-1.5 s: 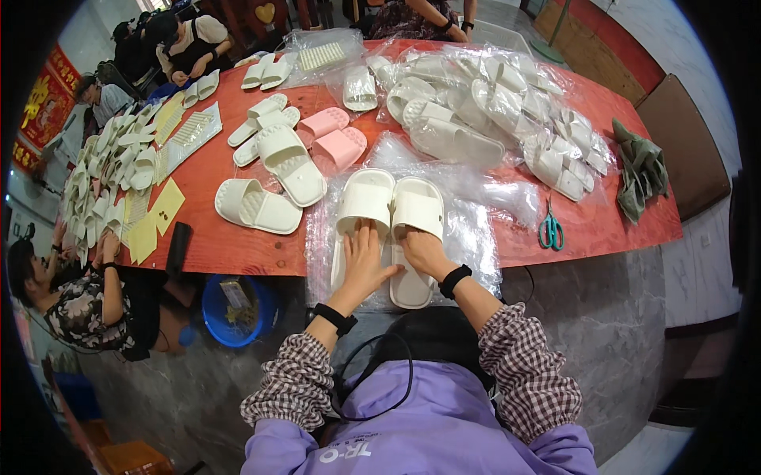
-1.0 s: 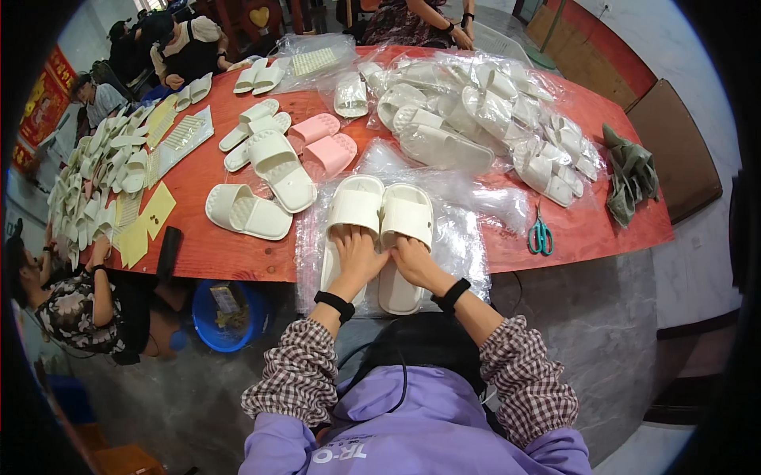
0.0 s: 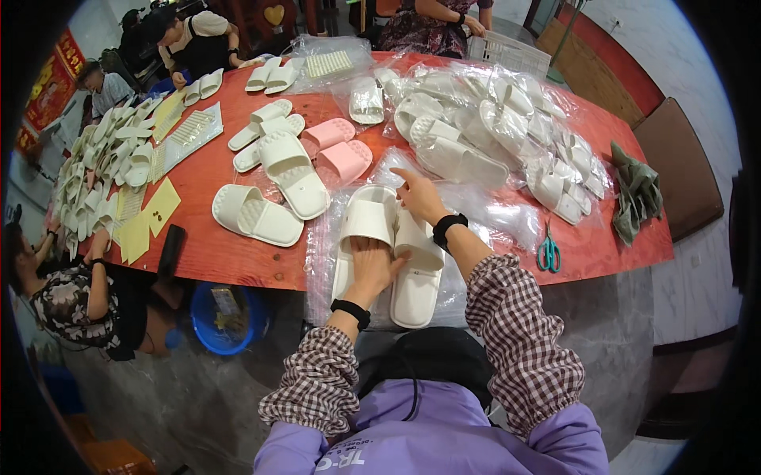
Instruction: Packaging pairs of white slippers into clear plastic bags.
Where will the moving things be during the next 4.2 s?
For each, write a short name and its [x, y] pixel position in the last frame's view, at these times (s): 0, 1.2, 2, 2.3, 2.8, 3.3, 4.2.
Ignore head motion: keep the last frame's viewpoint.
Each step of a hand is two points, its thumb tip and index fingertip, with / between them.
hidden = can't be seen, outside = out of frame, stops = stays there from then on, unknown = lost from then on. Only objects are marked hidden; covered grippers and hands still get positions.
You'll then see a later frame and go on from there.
white slipper: [364, 237] [366, 252] [366, 256] [366, 256] [363, 257] [364, 257] [348, 249]
white slipper: [419, 252] [415, 262] [415, 262] [415, 262] [414, 263] [415, 263] [403, 251]
left hand: [409, 258]/[386, 231] [390, 214]/[391, 209] [385, 222]/[385, 219] [386, 222]/[385, 220] [384, 223]/[384, 221] [386, 226]/[385, 225] [352, 182]/[353, 183]
right hand: [400, 189]/[395, 183] [404, 218]/[404, 212] [398, 221]/[398, 219] [395, 222]/[396, 219] [392, 225]/[395, 222] [394, 225]/[397, 222] [450, 233]/[448, 228]

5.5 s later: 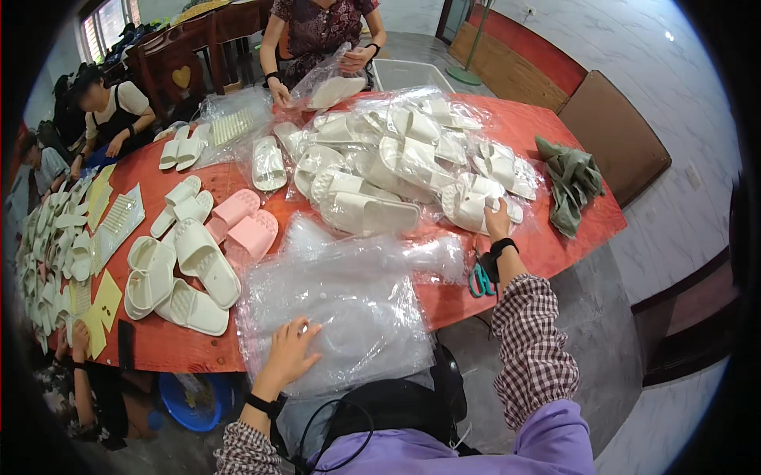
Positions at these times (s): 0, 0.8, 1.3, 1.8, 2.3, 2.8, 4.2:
pair of white slippers in clear bag: [478, 205] [517, 182] [328, 330] [313, 301] [317, 299] [311, 318] [311, 318]
left hand: [318, 358]/[318, 329] [316, 356]/[316, 325] [285, 326]/[291, 318] [258, 309]/[267, 305] [283, 326]/[286, 319] [288, 397]/[286, 375] [248, 323]/[244, 298]
right hand: [484, 207]/[501, 197] [546, 169]/[544, 156] [398, 354]/[369, 357] [383, 314]/[393, 293] [376, 297]/[373, 274] [384, 299]/[373, 265] [394, 278]/[389, 251]

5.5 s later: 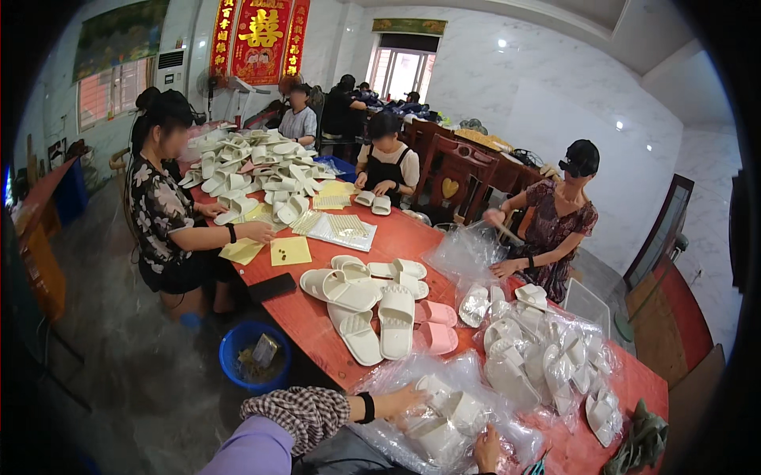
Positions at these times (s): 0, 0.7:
left hand: [401, 431]/[429, 404] [424, 437]/[441, 430]
right hand: [482, 437]/[490, 425] [485, 442]/[507, 422]

